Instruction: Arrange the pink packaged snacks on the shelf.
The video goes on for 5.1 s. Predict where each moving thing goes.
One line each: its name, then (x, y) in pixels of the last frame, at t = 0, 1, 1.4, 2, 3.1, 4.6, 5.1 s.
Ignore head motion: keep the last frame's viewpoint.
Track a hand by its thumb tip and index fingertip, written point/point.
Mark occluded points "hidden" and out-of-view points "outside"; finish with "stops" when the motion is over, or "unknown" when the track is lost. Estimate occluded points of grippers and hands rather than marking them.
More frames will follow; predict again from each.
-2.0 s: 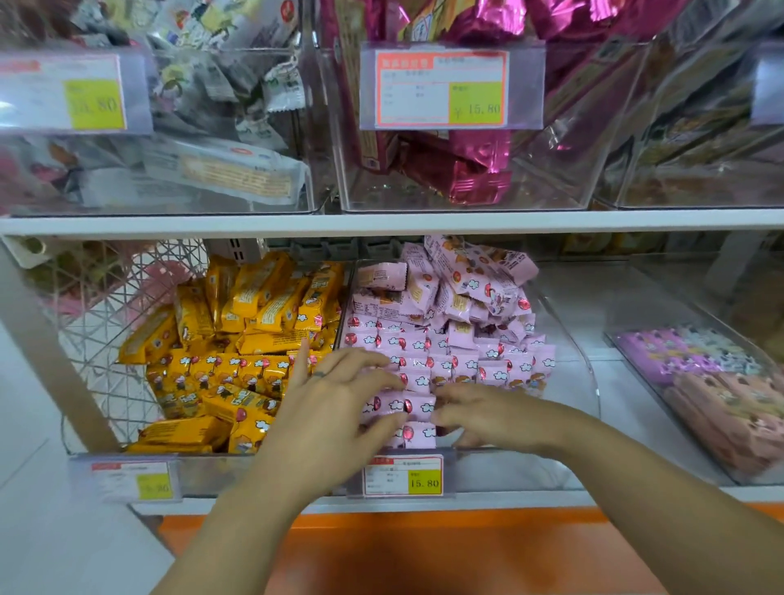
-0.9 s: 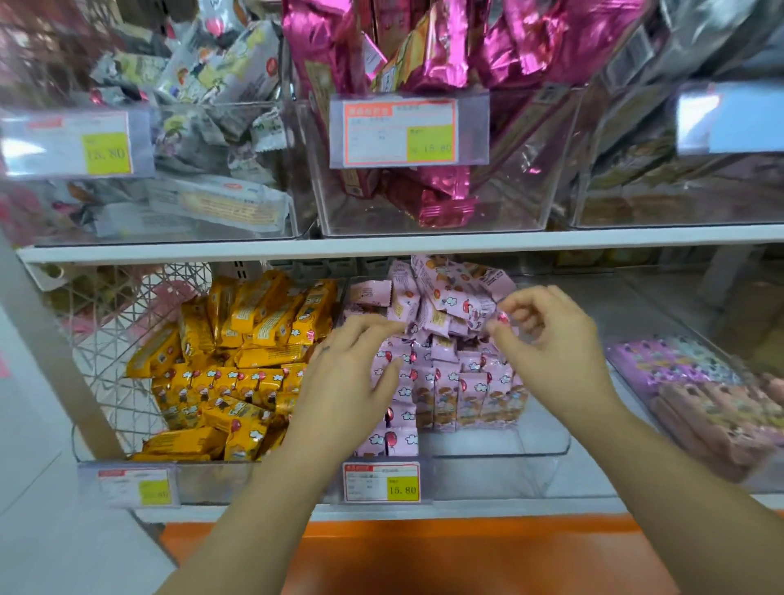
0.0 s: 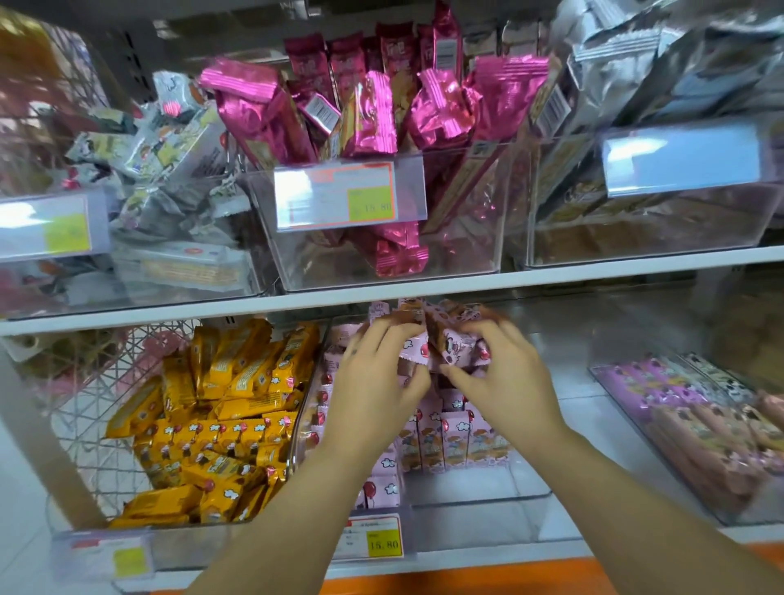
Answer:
pink snack packet: (414, 337) (387, 427) (382, 414) (400, 432) hidden hidden hidden
pink snack packet: (456, 339) (465, 362) (428, 418) (447, 462) (399, 491) stops
pink snack packet: hidden hidden (449, 331) (449, 331) (440, 330) (425, 406) (403, 431)
left hand: (418, 364)/(418, 329) (367, 415)/(366, 423) (396, 416)/(400, 390) (417, 436)/(425, 385) (422, 475)/(425, 433) (416, 481)/(415, 444) (406, 486)/(399, 440)
right hand: (439, 363)/(453, 329) (471, 404)/(501, 393) (434, 455)/(429, 393) (451, 474)/(450, 451) (448, 350)/(428, 321) (419, 411)/(421, 391) (409, 424)/(403, 431)

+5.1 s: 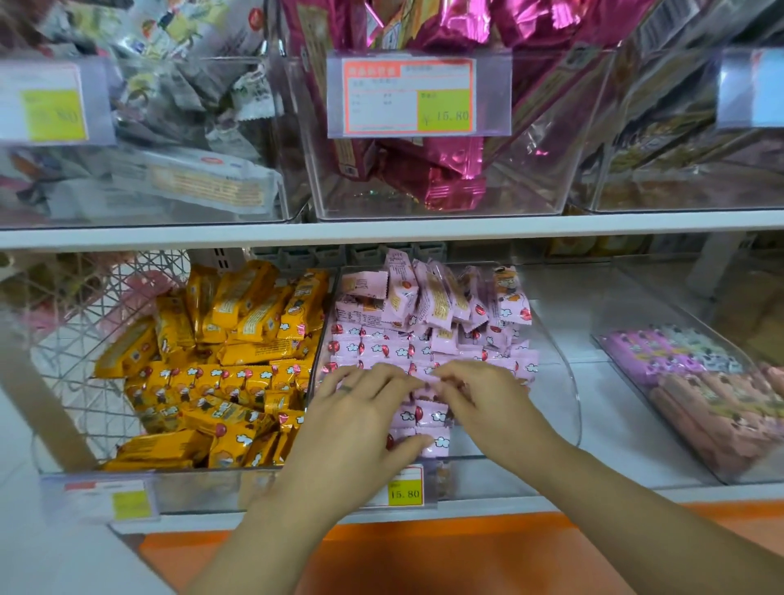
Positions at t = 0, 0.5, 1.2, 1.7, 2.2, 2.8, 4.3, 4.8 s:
pink snack packet: (511, 296) (511, 296) (526, 292) (443, 365) (418, 353) (463, 366) hidden hidden
pink snack packet: hidden hidden hidden (504, 309) (505, 308) (560, 345) (469, 452) (469, 452)
left hand: (433, 438)/(421, 394) (427, 435)/(419, 405) (448, 399)/(452, 357) (455, 389)/(450, 339) (439, 370)/(408, 336) (456, 370)/(452, 314) (476, 421)/(481, 400) (474, 419)/(482, 396)
right hand: (431, 378)/(422, 385) (481, 335)/(472, 330) (547, 308)/(542, 290) (510, 333)/(504, 328) (515, 316)/(514, 318) (599, 324)/(577, 327) (500, 341)/(479, 326) (484, 321)/(470, 300)

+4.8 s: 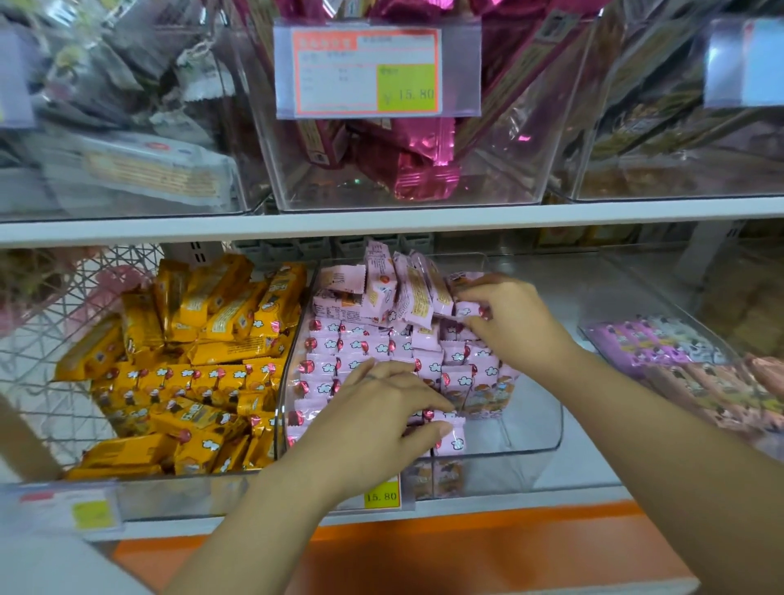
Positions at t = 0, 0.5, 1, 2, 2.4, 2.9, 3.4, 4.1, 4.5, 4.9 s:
pink snack packet: (467, 301) (542, 322) (472, 359) (445, 408) stops
pink snack packet: (434, 283) (434, 283) (434, 283) (434, 283) (434, 283) (444, 290) (451, 285) (501, 284) (474, 298) (515, 335)
pink snack packet: (379, 278) (379, 278) (379, 278) (379, 278) (379, 278) (379, 278) (379, 278) (383, 271) (366, 300) (361, 337)
left hand: (452, 419)/(462, 393) (452, 421)/(455, 393) (447, 427)/(453, 400) (444, 413)/(444, 372) (437, 406)/(447, 358) (405, 360)/(410, 342) (387, 334)/(383, 302) (406, 307)/(400, 272) (371, 303)/(368, 284) (369, 335)/(338, 291)
right hand: (466, 315)/(452, 293) (547, 323)/(561, 301) (473, 336)/(457, 313) (462, 378)/(459, 381) (429, 432)/(420, 405) (444, 334)/(452, 305) (455, 296)/(457, 293) (514, 279)/(508, 287) (497, 291)/(490, 279) (535, 309)/(510, 303)

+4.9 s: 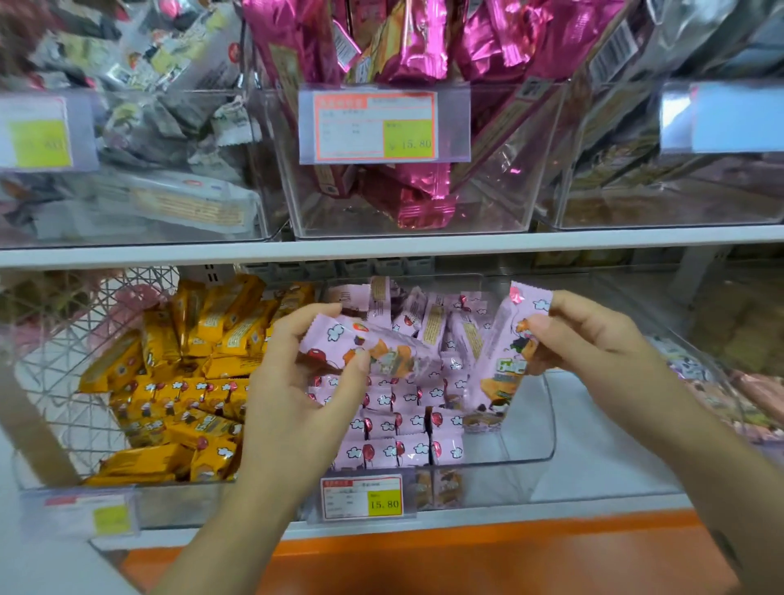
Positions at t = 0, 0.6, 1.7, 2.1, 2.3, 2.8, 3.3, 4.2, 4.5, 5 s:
pink snack packet: (506, 348) (510, 426) (479, 453) (478, 456) stops
pink snack packet: (368, 350) (470, 411) (475, 413) (476, 413) (475, 418) (469, 418) (470, 418) (470, 418) hidden hidden
pink snack packet: (469, 339) (469, 339) (469, 339) (469, 339) (469, 339) (469, 339) (480, 342) (470, 372) (465, 386) hidden
left hand: (375, 348)/(348, 308) (479, 412)/(481, 368) (463, 398)/(459, 423) (488, 433)/(479, 386) (484, 433)/(474, 400) (479, 435)/(468, 392) (478, 433)/(467, 397) (477, 442)/(458, 414) (471, 437)/(443, 401) (445, 439)/(447, 381)
right hand: (524, 325)/(502, 320) (502, 418)/(488, 402) (472, 436)/(466, 407) (478, 435)/(454, 384) (491, 413)/(458, 404) (486, 406)/(467, 410) (479, 361)/(465, 342) (461, 375)/(452, 347) (470, 389)/(450, 349) (466, 432)/(447, 378)

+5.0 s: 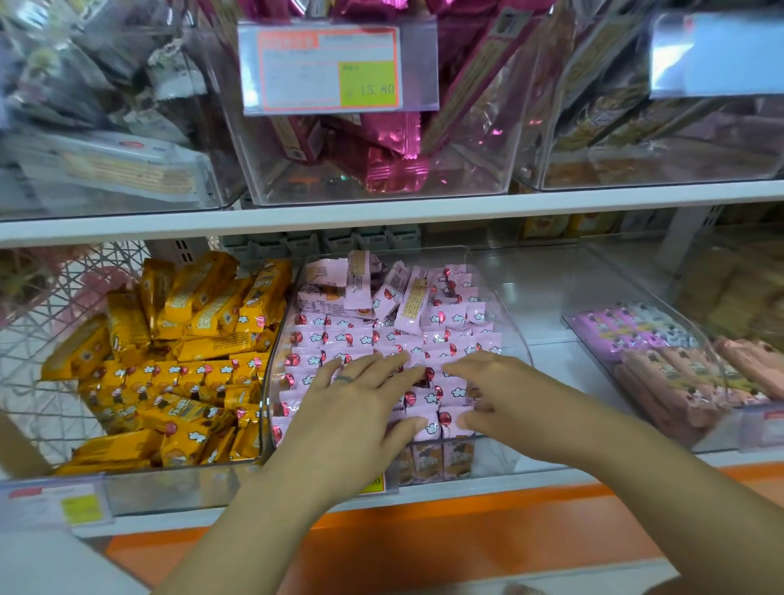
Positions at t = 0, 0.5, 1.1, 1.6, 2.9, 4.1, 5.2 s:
pink snack packet: (414, 301) (414, 301) (423, 282) hidden (526, 328) (502, 395) hidden
pink snack packet: (391, 290) (391, 290) (400, 274) hidden (446, 338) (466, 381) hidden
pink snack packet: (358, 280) (358, 280) (358, 280) (358, 280) (358, 280) (358, 280) (420, 292)
pink snack packet: (326, 272) (326, 272) (326, 272) (326, 272) (326, 272) (326, 272) (392, 294)
left hand: (424, 415)/(428, 356) (426, 394)/(426, 357) (434, 319)/(432, 279) (433, 307)/(436, 266) (454, 315)/(437, 301) (473, 370)/(484, 361) (414, 339)/(438, 290)
right hand: (448, 407)/(429, 353) (443, 405)/(435, 353) (488, 324)/(474, 313) (492, 325)/(474, 309) (507, 318)/(507, 293) (489, 387)/(481, 391) (459, 337)/(444, 277)

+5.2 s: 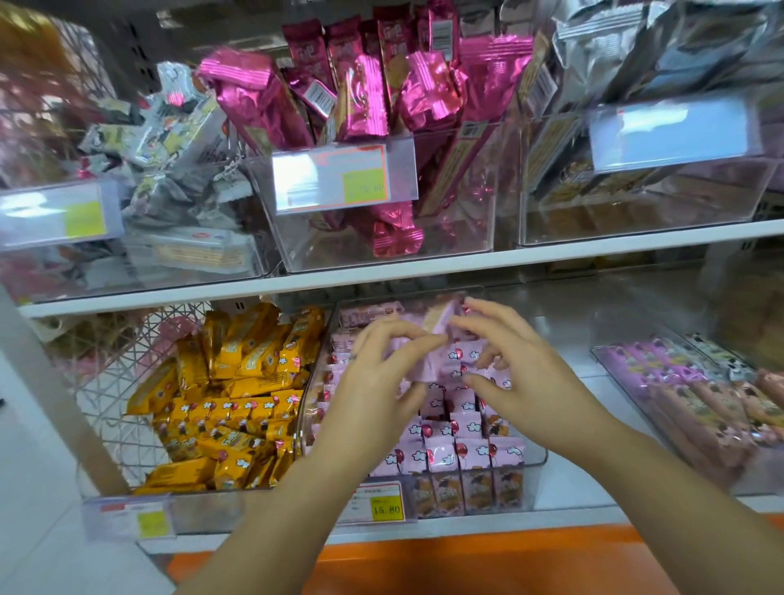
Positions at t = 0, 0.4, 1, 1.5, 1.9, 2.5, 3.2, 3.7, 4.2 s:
pink snack packet: (431, 334) (495, 334) (544, 358) (533, 381) (514, 377) (513, 371) (551, 344) (544, 366) (537, 373)
pink snack packet: (402, 337) (422, 354) (440, 359) (442, 366) (454, 355) (507, 343) (539, 319) (525, 338) (502, 364)
left hand: (423, 377)/(441, 333) (421, 357)/(425, 325) (416, 372)/(403, 355) (441, 379)/(427, 342) (432, 365)/(424, 331) (459, 369)/(473, 349) (489, 391)/(491, 393) (494, 412)/(493, 402) (495, 379)/(494, 334)
right hand: (462, 375)/(441, 324) (484, 338)/(494, 295) (525, 323)/(520, 293) (514, 393)/(502, 344) (514, 381)/(518, 334) (525, 356)/(525, 311) (516, 367)/(535, 299) (517, 386)/(510, 320) (514, 382)/(502, 351)

